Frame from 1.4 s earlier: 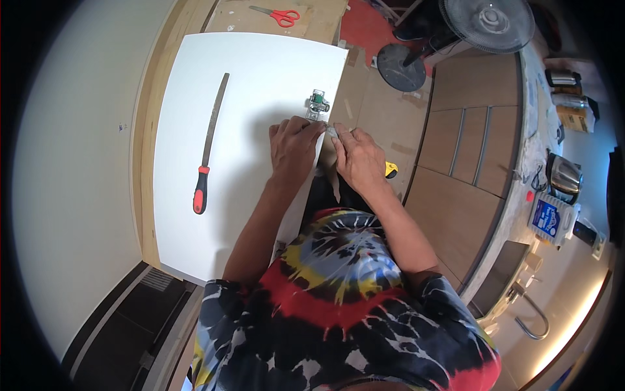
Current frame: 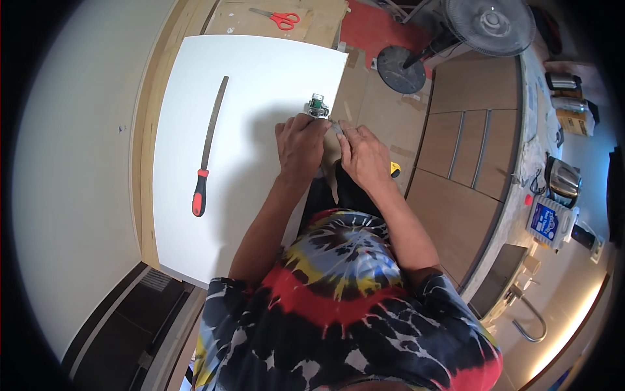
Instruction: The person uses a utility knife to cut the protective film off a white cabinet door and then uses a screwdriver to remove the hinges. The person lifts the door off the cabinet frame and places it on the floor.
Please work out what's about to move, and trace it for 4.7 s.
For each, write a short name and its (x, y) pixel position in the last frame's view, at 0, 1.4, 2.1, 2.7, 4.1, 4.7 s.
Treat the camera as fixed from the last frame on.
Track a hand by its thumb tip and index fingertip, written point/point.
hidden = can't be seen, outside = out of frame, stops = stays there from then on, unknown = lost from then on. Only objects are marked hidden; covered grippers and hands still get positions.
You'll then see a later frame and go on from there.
yellow utility knife: (365, 148) (363, 140) (361, 134) (363, 133) (365, 113) (368, 98)
left hand: (325, 127)/(327, 125) (329, 161)/(328, 147) (327, 124)/(298, 99) (327, 115)/(318, 98) stops
right hand: (343, 140)/(344, 126) (344, 129)/(344, 119) (337, 124)/(339, 112) (339, 123)/(340, 112) (342, 105)/(344, 97) (345, 90)/(347, 83)

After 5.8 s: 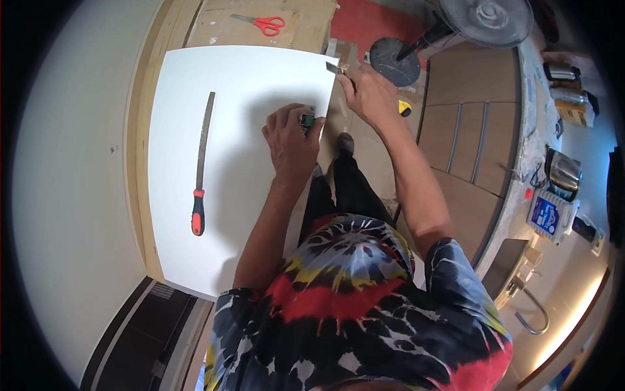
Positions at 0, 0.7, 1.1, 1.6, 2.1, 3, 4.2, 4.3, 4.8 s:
yellow utility knife: (368, 88) (352, 60) (358, 64) (518, 164) (526, 182) stops
metal file with red and black handle: (201, 164) (201, 164) (201, 164) (201, 164) (201, 164) (205, 161) (294, 256) (320, 292) (318, 263)
left hand: (321, 122)/(309, 114) (322, 124)/(307, 107) (309, 162)/(287, 132) (294, 177)/(275, 159) (320, 215)/(300, 201) (312, 285)/(295, 283) (229, 272)/(212, 268) stops
right hand: (343, 81)/(345, 73) (340, 58)/(344, 56) (345, 60)/(350, 65) (510, 158)/(511, 158) (515, 149)/(521, 144) (194, 176)/(196, 150) (312, 271)/(308, 263) (321, 287)/(318, 280) (324, 273)/(323, 265)

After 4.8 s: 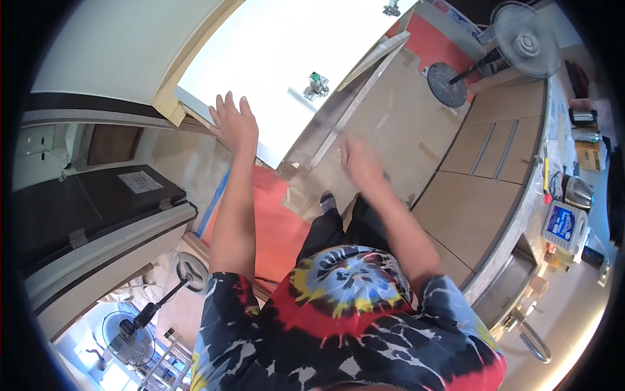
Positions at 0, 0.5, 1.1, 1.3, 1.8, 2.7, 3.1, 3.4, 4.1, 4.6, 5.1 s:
metal file with red and black handle: (340, 135) (366, 124) (373, 106) (382, 56) (388, 85) (402, 38) (410, 36) (411, 32) (414, 46) (417, 31) (433, 7)
left hand: (244, 99)/(228, 93) (260, 77)/(236, 74) (266, 66)/(239, 65) unknown
right hand: (339, 154)/(342, 147) (367, 141)/(369, 130) (382, 109)/(381, 110) (383, 78)/(381, 77) (394, 81)/(391, 80) (412, 53)/(408, 49) (416, 50)/(411, 43) (416, 44)/(411, 39) (419, 60)/(415, 55) (419, 46)/(418, 44) (433, 21)/(431, 26)

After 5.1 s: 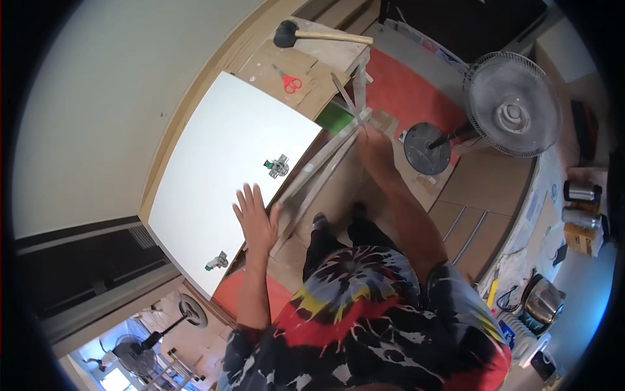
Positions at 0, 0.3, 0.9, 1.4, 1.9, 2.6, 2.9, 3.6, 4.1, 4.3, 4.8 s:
yellow utility knife: (493, 292) (493, 292) (493, 292) (493, 292) (480, 287) (322, 152) (324, 149) hidden hidden hidden (260, 264)
metal file with red and black handle: (356, 117) (398, 206) (530, 238) (530, 254) (530, 254) (530, 254) (530, 254) hidden hidden hidden hidden
left hand: (274, 202)/(252, 184) (299, 196)/(288, 175) (304, 139)/(301, 117) (276, 233)/(265, 209) (225, 251)/(219, 235) (195, 196)/(186, 183) (196, 195)/(186, 181) (200, 188)/(191, 172) (194, 193)/(186, 178) (195, 193)/(187, 177) (198, 184)/(190, 167)
right hand: (358, 136)/(361, 137) (393, 211)/(398, 206) (524, 245)/(523, 248) (491, 277)/(494, 271) (499, 259)/(507, 251) (333, 123)/(339, 119) (331, 121)/(337, 119) (238, 258)/(239, 255) (330, 120)/(333, 117) (327, 121)/(330, 118) (239, 248)/(240, 246)

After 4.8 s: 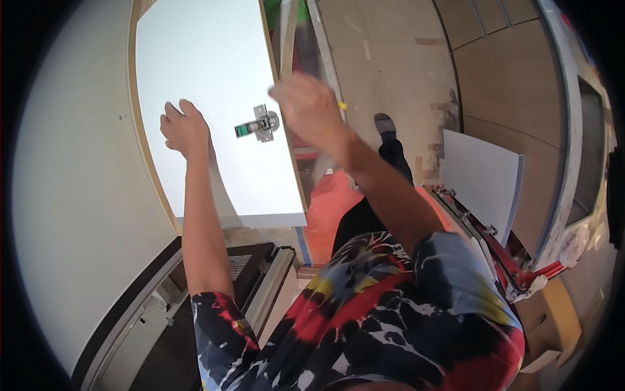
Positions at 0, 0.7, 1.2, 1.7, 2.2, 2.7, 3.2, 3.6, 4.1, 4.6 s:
yellow utility knife: (327, 102) hidden hidden (318, 40) (332, 192) (333, 160) (334, 122) (334, 89) (337, 119) (350, 181)
left hand: (183, 101)/(168, 105) (184, 105)/(168, 107) (184, 115)/(169, 115) (180, 108)/(165, 110) unknown
right hand: (277, 96)/(276, 92) (272, 54)/(269, 53) outside (260, 32)/(258, 34) (302, 206)/(297, 202) outside unknown

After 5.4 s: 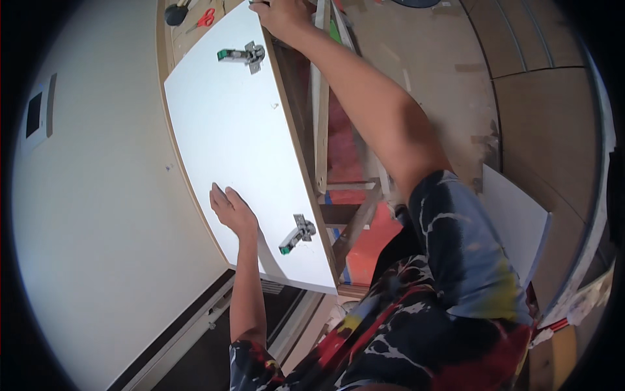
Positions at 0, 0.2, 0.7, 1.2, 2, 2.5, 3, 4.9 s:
yellow utility knife: hidden hidden hidden (431, 260) (367, 254) (402, 332) (290, 353) (127, 10)
white cabinet door with hinges: (239, 152) (239, 152) (239, 152) (239, 152) (251, 173) (282, 229) (203, 260) (227, 187)
left hand: (228, 188)/(214, 184) (228, 183)/(215, 179) (273, 186)/(246, 175) (395, 305)/(396, 291) (339, 263)/(326, 250) (355, 317)/(352, 311) (266, 356)/(248, 349) (263, 352)/(257, 347)
right hand: (254, 7)/(259, 5) (280, 86)/(282, 80) (350, 276)/(349, 273) (433, 229)/(433, 230) (331, 233)/(346, 232) (373, 311)/(386, 306) (248, 347)/(253, 325) unknown

